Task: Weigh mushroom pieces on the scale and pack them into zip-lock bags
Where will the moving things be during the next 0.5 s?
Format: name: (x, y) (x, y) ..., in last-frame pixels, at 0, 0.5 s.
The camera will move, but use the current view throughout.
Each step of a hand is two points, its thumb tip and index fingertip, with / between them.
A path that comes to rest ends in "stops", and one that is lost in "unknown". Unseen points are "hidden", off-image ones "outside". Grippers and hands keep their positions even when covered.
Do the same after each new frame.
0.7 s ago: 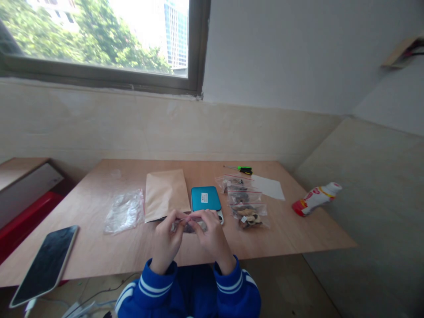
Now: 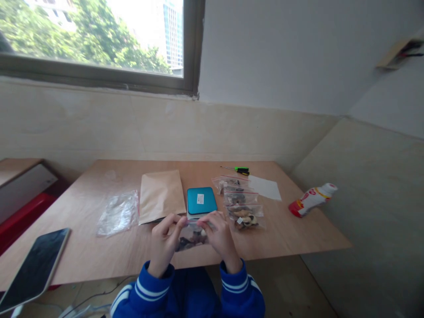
clear zip-lock bag of mushroom pieces: (192, 235) (232, 225)
right hand: (199, 220)/(199, 225) (247, 210)/(243, 216)

